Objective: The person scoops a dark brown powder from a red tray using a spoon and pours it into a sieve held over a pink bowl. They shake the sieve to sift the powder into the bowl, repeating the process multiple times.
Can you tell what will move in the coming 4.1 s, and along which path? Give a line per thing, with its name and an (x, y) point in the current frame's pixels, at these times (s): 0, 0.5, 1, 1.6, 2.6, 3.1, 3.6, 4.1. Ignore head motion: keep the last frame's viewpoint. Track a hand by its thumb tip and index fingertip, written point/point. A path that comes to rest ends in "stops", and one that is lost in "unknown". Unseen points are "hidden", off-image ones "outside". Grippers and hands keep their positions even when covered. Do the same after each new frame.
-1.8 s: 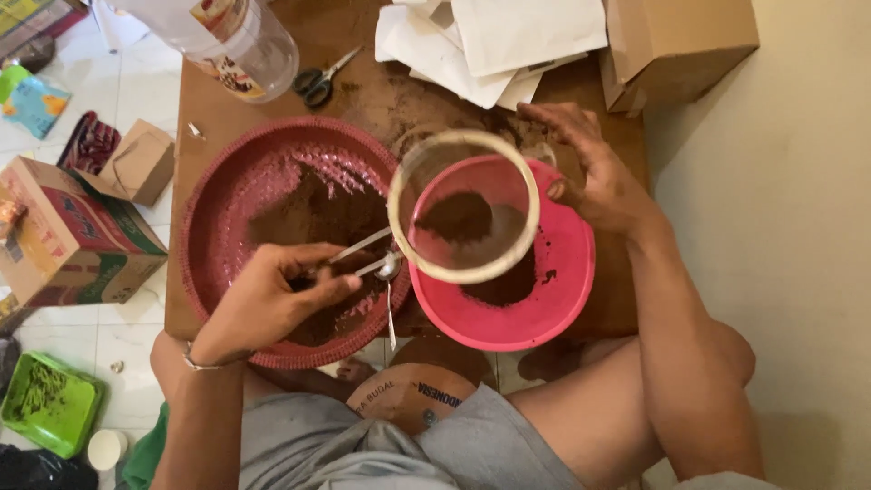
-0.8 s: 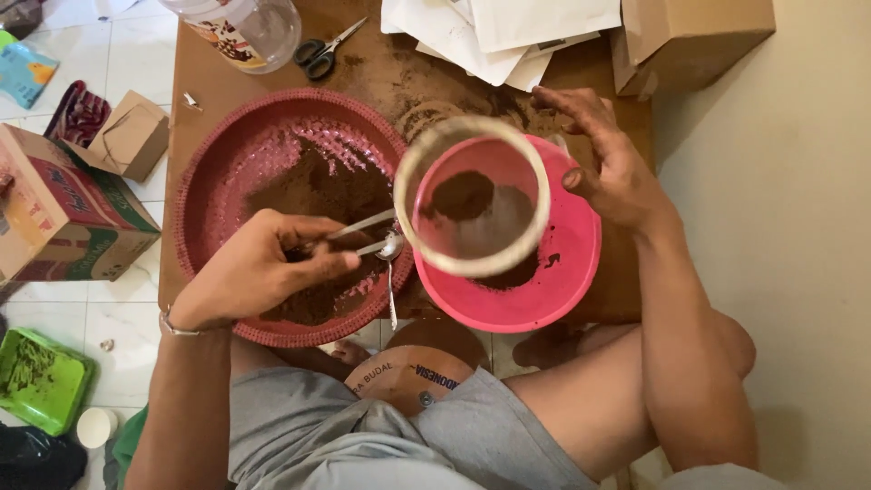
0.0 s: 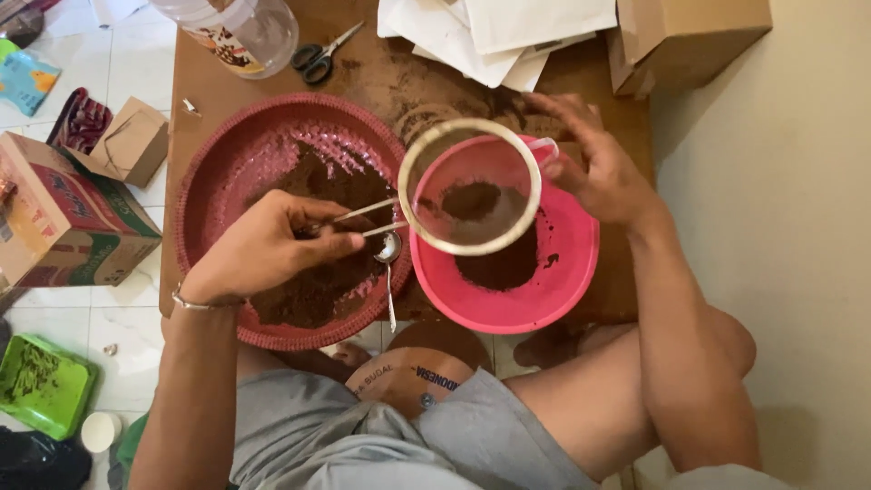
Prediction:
metal mesh sieve: (470, 186) (468, 194) (463, 176) (487, 168) (524, 170) (533, 149) (560, 171) (563, 155)
left hand: (350, 251)/(368, 240) (347, 250)/(359, 241) (351, 249)/(363, 234) (369, 239)/(379, 224) (401, 228)/(414, 214) (410, 224)/(424, 215) (427, 229)/(443, 214) (437, 232)/(450, 220)
right hand: (539, 172)/(525, 94) (547, 164)/(529, 97) (544, 170)/(531, 98) (570, 155)/(560, 83) (612, 150)/(605, 74) (625, 152)/(622, 70) (649, 157)/(643, 72) (665, 158)/(649, 72)

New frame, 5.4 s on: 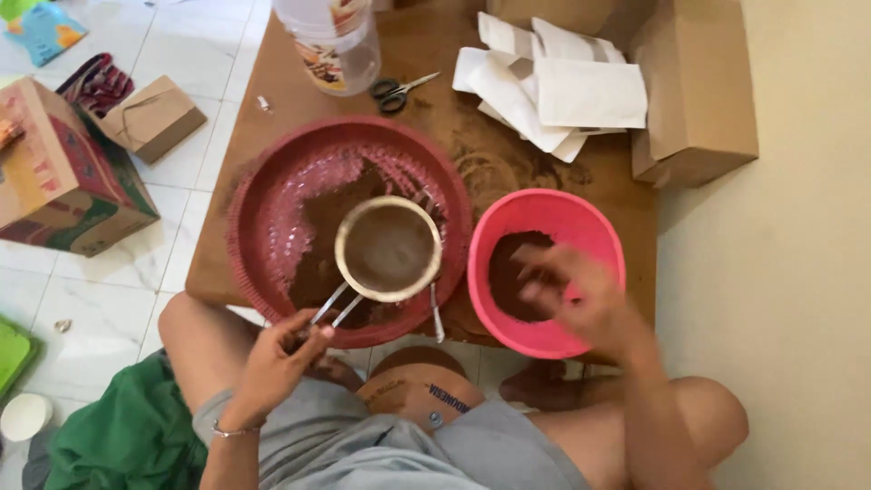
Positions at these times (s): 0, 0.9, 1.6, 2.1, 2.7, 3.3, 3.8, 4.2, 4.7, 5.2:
metal mesh sieve: (388, 249) (271, 209) (326, 197) (334, 201) (321, 201) (310, 207) (319, 203) (318, 204) (338, 213) (318, 206)
metal spoon: (435, 302) (433, 276) (417, 234) (409, 203) (431, 165) (440, 169) (442, 243) (439, 244) (350, 198) (423, 151)
left hand: (328, 334)/(339, 319) (242, 305)/(252, 289) (288, 286)/(295, 272) (293, 288)/(302, 277) (279, 286)/(290, 275) (271, 295)/(282, 282) (278, 289)/(286, 278) (277, 291)/(287, 280) (294, 296)/(303, 288) (276, 294)/(287, 284)
right hand: (530, 292)/(520, 260) (451, 309)/(443, 337) (439, 286)/(426, 274) (433, 266)/(435, 236) (450, 194)/(444, 178) (476, 194)/(454, 172) (465, 263)/(467, 253) (471, 261)/(466, 255) (408, 248)/(389, 221) (452, 184)/(448, 165)

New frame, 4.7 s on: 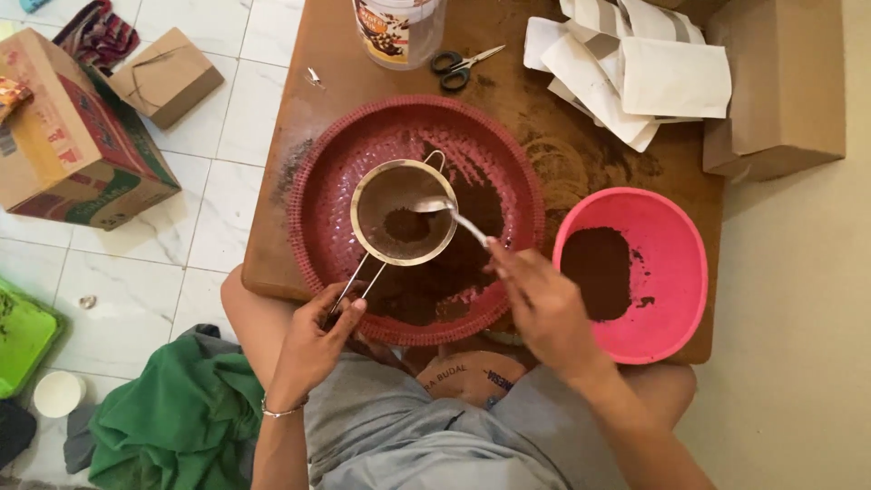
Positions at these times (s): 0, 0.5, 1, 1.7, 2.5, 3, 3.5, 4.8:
metal mesh sieve: (404, 212) (384, 205) (355, 202) (369, 200) (368, 207) (376, 198) (369, 198) (340, 193)
metal spoon: (460, 219) (512, 155) (496, 153) (505, 188) (517, 237) (532, 208) (464, 313) (415, 269)
left hand: (363, 302)/(367, 290) (345, 301)/(351, 287) (317, 300)/(325, 281) (331, 299)/(337, 282) (329, 304)/(337, 288) (335, 297)/(344, 279) (331, 298)/(337, 278) (307, 301)/(315, 279)
right hand: (507, 267)/(488, 238) (535, 190)/(529, 167) (519, 177)/(505, 150) (498, 345)/(497, 329) (540, 280)/(533, 254) (552, 236)/(542, 226) (490, 341)/(482, 329) (445, 309)/(435, 279)

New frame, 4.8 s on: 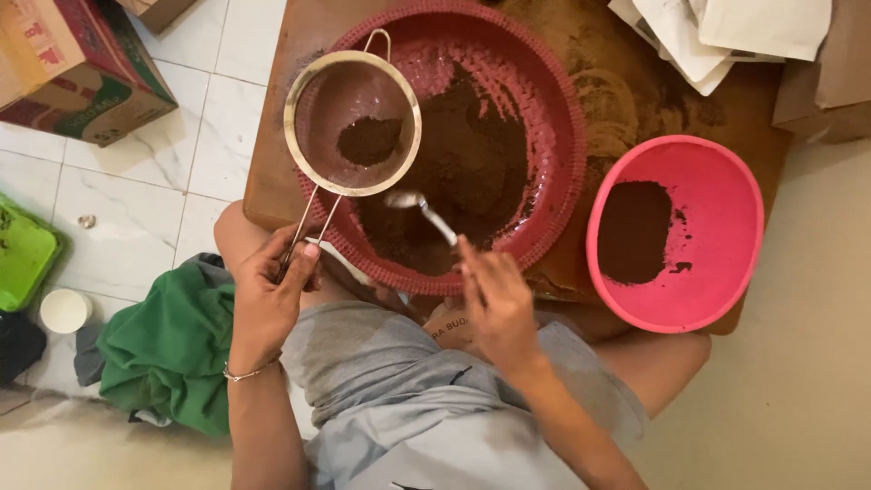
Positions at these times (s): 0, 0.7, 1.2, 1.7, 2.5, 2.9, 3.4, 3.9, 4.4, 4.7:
metal mesh sieve: (352, 122) (364, 122) (374, 128) (375, 135) (370, 129) (377, 128) (377, 129) (380, 132) (369, 122) (365, 117)
metal spoon: (434, 219) (457, 253) (524, 252) (470, 275) (481, 185) (559, 170) (506, 259) (443, 255) (462, 181) (512, 223)
left hand: (311, 247)/(321, 222) (317, 243)/(328, 219) (329, 245)/(339, 222) (332, 248)/(341, 227) (325, 247)/(333, 220) (330, 245)/(339, 225) (331, 244)/(340, 225) (330, 246)/(340, 224) (322, 244)/(331, 219) (320, 242)/(330, 217)
right hand: (464, 266)/(457, 233) (499, 279)/(478, 266) (545, 285)/(541, 270) (485, 287)/(492, 302) (520, 244)/(513, 210) (579, 209)/(576, 190) (528, 296)/(521, 280) (471, 268)/(462, 268) (493, 236)/(485, 202) (544, 270)/(539, 249)

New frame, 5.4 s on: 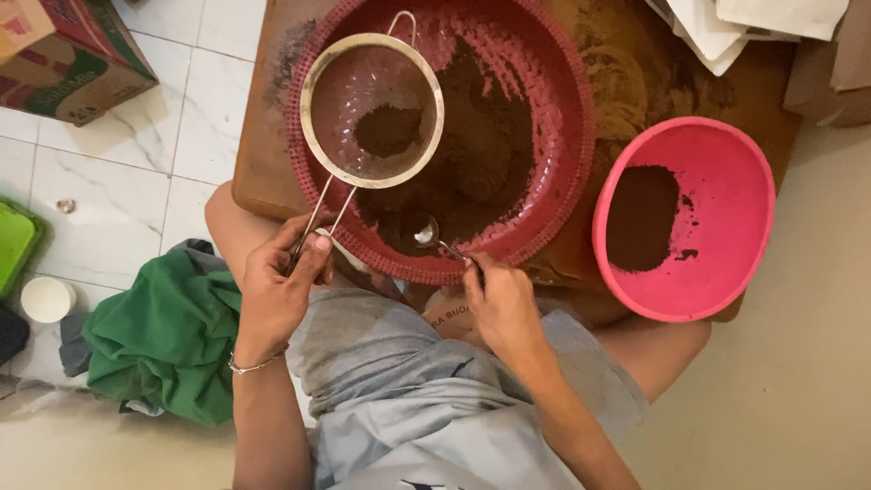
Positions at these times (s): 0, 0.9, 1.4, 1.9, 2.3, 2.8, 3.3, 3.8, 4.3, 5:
metal mesh sieve: (372, 110) (357, 103) (372, 102) (386, 111) (421, 107) (538, 154) (748, 184) (798, 216) (781, 198) (853, 199)
metal spoon: (446, 248) (424, 247) (483, 240) (492, 240) (461, 257) (496, 247) stops
left hand: (324, 238)/(335, 215) (314, 235)/(322, 207) (324, 231)/(333, 206) (328, 241)/(338, 212) (349, 241)/(362, 213) (441, 268)/(450, 244) (587, 253)/(601, 240) (648, 247)/(634, 261) (627, 243)/(644, 233) (696, 192)/(666, 204)
right hand: (472, 268)/(469, 261) (467, 284)/(446, 257) (538, 269)/(505, 251) (534, 273)/(507, 246) (482, 289)/(474, 260) (678, 360)/(654, 274) outside outside outside outside

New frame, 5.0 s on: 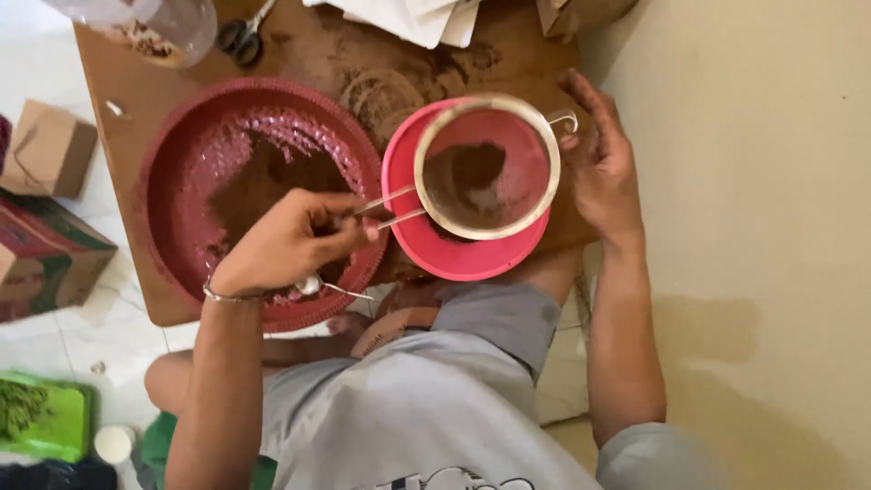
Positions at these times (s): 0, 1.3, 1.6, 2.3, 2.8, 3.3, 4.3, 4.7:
metal mesh sieve: (486, 166) (521, 173) (519, 154) (517, 176) (481, 161) (461, 157) (470, 169) (467, 167)
left hand: (372, 231)/(357, 251) (397, 232)/(410, 223) (399, 230)/(415, 217) (393, 232)/(408, 215) (364, 236)/(373, 220) (353, 231)/(363, 218) (353, 242)/(370, 226) (350, 240)/(368, 221)
right hand: (567, 136)/(569, 82) (612, 152)/(602, 90) (617, 148)/(607, 87) (615, 159)/(604, 90) (566, 150)/(569, 93) (544, 154)/(542, 99) (567, 153)/(541, 100) (561, 157)/(535, 99)

